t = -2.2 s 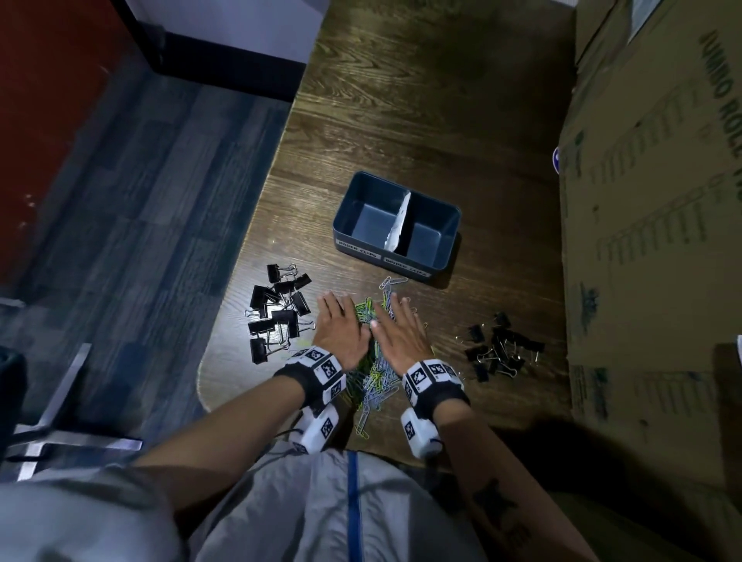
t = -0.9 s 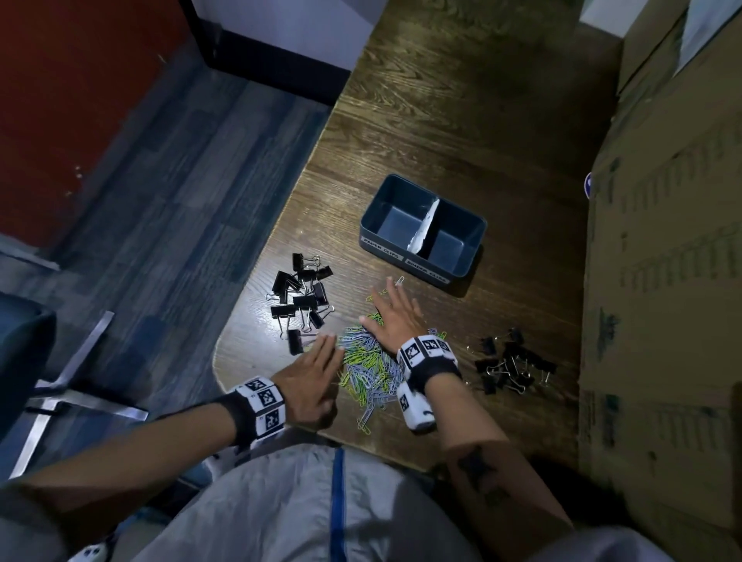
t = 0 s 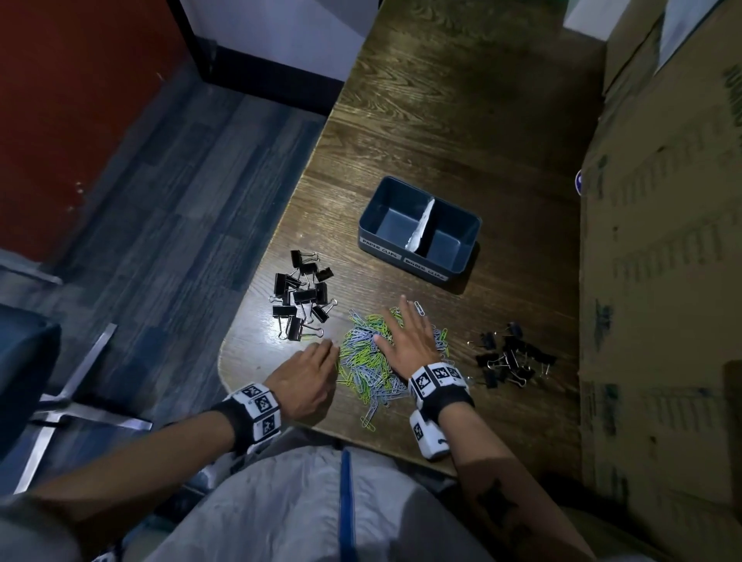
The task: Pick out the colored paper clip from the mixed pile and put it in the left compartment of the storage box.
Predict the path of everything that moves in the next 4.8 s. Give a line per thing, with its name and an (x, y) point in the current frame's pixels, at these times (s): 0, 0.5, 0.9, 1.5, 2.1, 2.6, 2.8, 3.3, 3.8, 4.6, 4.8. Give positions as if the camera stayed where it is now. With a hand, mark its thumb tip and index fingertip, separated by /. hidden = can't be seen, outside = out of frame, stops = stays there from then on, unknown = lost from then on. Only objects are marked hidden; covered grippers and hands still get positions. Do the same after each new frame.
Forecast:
pile of colored paper clips: (370, 362) (412, 345) (412, 342) (409, 342) (398, 352) (399, 342) (398, 339) (400, 337) (400, 343) (400, 355) (404, 353)
large black binder clip: (296, 329) (291, 331) (288, 332) (283, 335) (279, 339) stops
left hand: (333, 383)/(339, 342) (328, 359)/(319, 335) (295, 348)/(305, 327) (286, 349)/(280, 331) (360, 372)/(364, 346) (378, 403)/(379, 377) (374, 395)/(378, 372) (358, 378)/(370, 337) (371, 388)/(388, 315) (380, 378)/(408, 316) (381, 376)/(398, 318)
right hand: (376, 333)/(385, 308) (354, 354)/(351, 332) (349, 362)/(349, 346) (343, 373)/(341, 346) (415, 403)/(429, 387) (397, 394)/(406, 371) (399, 389)/(408, 369) (389, 394)/(401, 372) (386, 385)/(426, 325) (400, 374)/(413, 317) (403, 373)/(419, 326)

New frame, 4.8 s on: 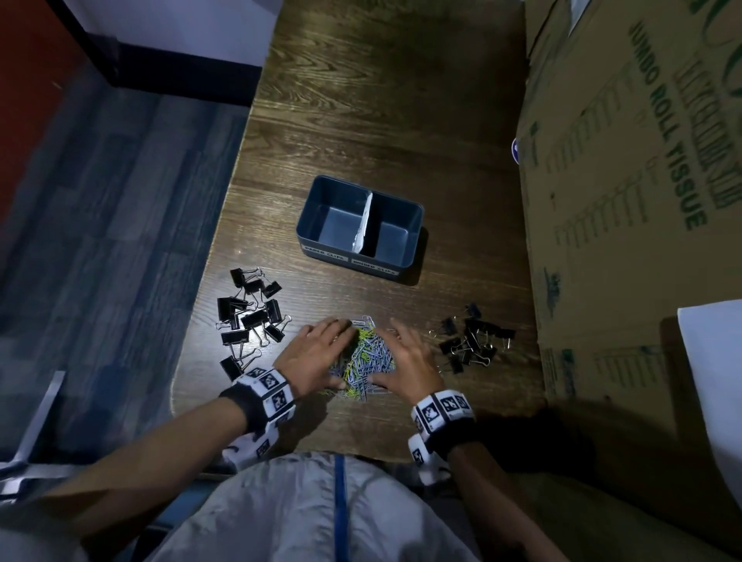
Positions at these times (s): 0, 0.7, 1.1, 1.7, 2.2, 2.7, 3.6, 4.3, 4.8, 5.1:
pile of colored paper clips: (364, 359) (355, 357) (349, 356) (349, 356) (348, 357) (354, 355) (353, 354) (366, 359) (361, 360) (354, 359)
small bunch of paper clips: hidden hidden (330, 281) (334, 229) hidden hidden hidden hidden hidden hidden
left hand: (347, 385)/(354, 322) (331, 347)/(339, 338) (329, 274)/(334, 272) (324, 251)/(334, 240) (327, 374)/(325, 316) (331, 363)/(349, 324) (338, 218)/(339, 207) (367, 341)/(358, 290) (342, 366)/(363, 322) (343, 342)/(354, 331)
right hand: (369, 377)/(378, 326) (376, 365)/(376, 328) (388, 359)/(382, 322) (358, 240)/(353, 198) (345, 272)/(342, 239) (368, 384)/(370, 319) (379, 333)/(376, 328) (342, 221)/(349, 202) (368, 394)/(379, 326) (386, 364)/(371, 332)

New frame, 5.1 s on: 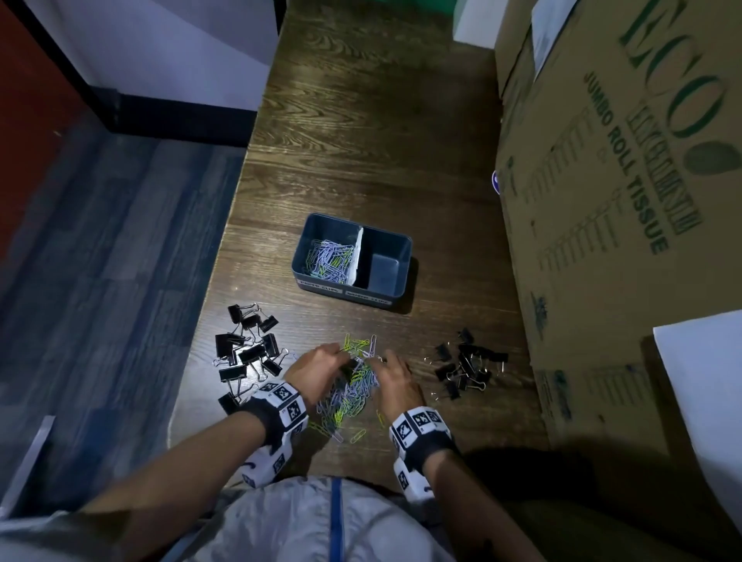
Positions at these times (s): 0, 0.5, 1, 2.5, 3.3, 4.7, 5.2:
small bunch of paper clips: hidden (337, 334) (333, 227) hidden hidden hidden hidden
left hand: (340, 373)/(351, 362) (328, 338)/(333, 336) (326, 234)/(330, 227) (329, 401)/(342, 357) (322, 301)/(327, 299) (301, 410)/(323, 355) (326, 378)/(333, 362)
right hand: (383, 393)/(367, 362) (379, 376)/(376, 362) (365, 331)/(365, 318) (358, 409)/(354, 351) (381, 369)/(374, 365) (390, 437)/(381, 361) (368, 389)/(356, 359)

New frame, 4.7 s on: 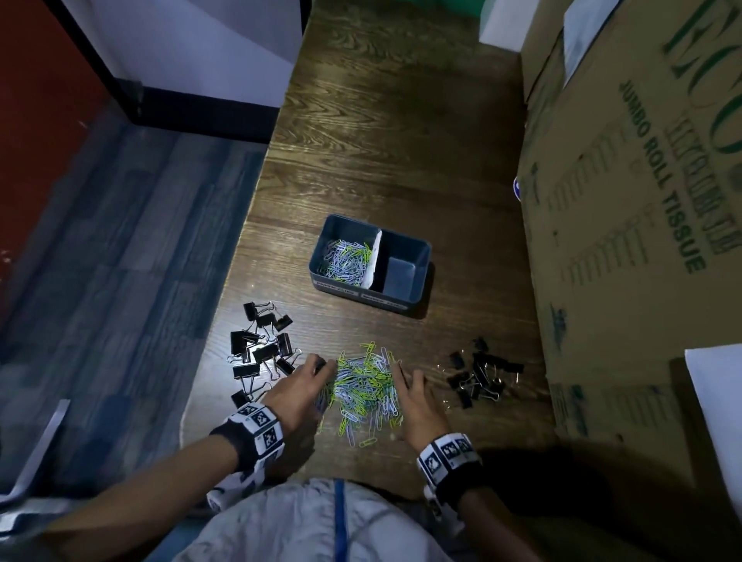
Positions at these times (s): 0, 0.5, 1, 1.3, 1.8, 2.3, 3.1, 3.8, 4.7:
left hand: (312, 411)/(336, 356) (338, 380)/(346, 364) (332, 333)/(339, 331) (347, 255)/(353, 248) (333, 370)/(329, 346) (343, 410)/(348, 353) (327, 356)/(330, 359) (335, 279)/(341, 275) (363, 409)/(375, 359)
right hand: (399, 443)/(394, 365) (379, 393)/(369, 363) (394, 374)/(387, 373) (386, 350)/(382, 343) (352, 277)/(351, 255) (381, 415)/(390, 350) (387, 378)/(382, 374) (374, 291)/(369, 291) (382, 404)/(382, 363)

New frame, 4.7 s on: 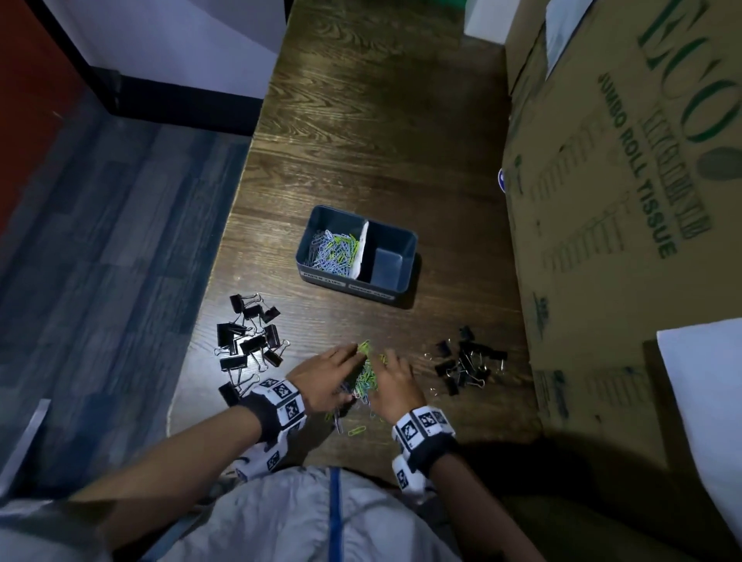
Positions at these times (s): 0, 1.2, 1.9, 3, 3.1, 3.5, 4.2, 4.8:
black binder clip: (272, 358) (272, 358) (272, 358) (272, 358) (272, 358) (292, 355) (274, 351) (274, 351)
left hand: (351, 398)/(363, 349) (335, 423)/(332, 339) (327, 363)/(334, 356) (332, 359)/(327, 321) (336, 374)/(331, 329) (351, 405)/(348, 353) (336, 410)/(343, 351) (328, 361)/(338, 355)
right hand: (371, 393)/(370, 352) (358, 423)/(383, 348) (378, 378)/(376, 366) (342, 249)/(346, 236) (346, 277)/(347, 275) (369, 424)/(363, 352) (353, 399)/(361, 343) (389, 375)/(383, 363)

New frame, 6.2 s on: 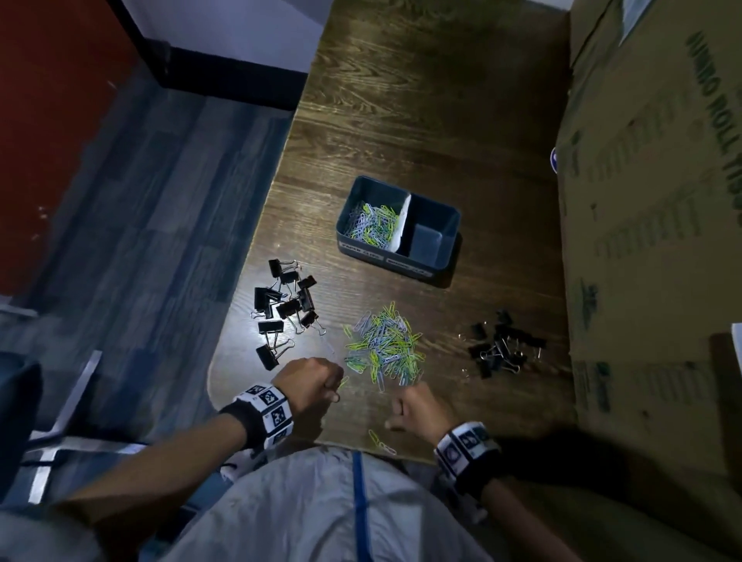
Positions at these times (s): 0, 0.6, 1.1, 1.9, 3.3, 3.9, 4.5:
left hand: (338, 395)/(325, 386) (351, 368)/(346, 363) (375, 374)/(366, 321) (357, 321)/(362, 319) (370, 385)/(386, 326) (362, 357)/(377, 337) (376, 231)/(381, 228)
right hand: (384, 429)/(390, 415) (385, 373)/(398, 367) (385, 382)/(405, 325) (416, 353)/(415, 346) (399, 385)/(400, 315) (406, 356)/(393, 338) (418, 343)/(413, 336)

